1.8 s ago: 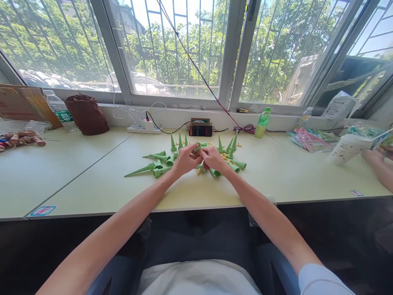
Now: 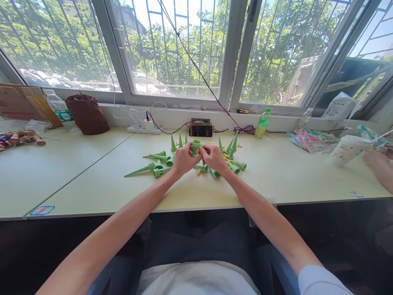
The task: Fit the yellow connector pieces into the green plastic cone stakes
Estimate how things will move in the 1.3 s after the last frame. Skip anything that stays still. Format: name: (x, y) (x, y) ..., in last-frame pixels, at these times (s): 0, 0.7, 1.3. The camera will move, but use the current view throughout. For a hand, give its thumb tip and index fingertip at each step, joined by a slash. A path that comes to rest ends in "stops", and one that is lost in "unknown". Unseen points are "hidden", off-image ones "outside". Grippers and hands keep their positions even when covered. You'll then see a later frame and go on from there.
left hand: (202, 152)/(196, 153) (196, 142)/(196, 147) (196, 144)/(195, 145)

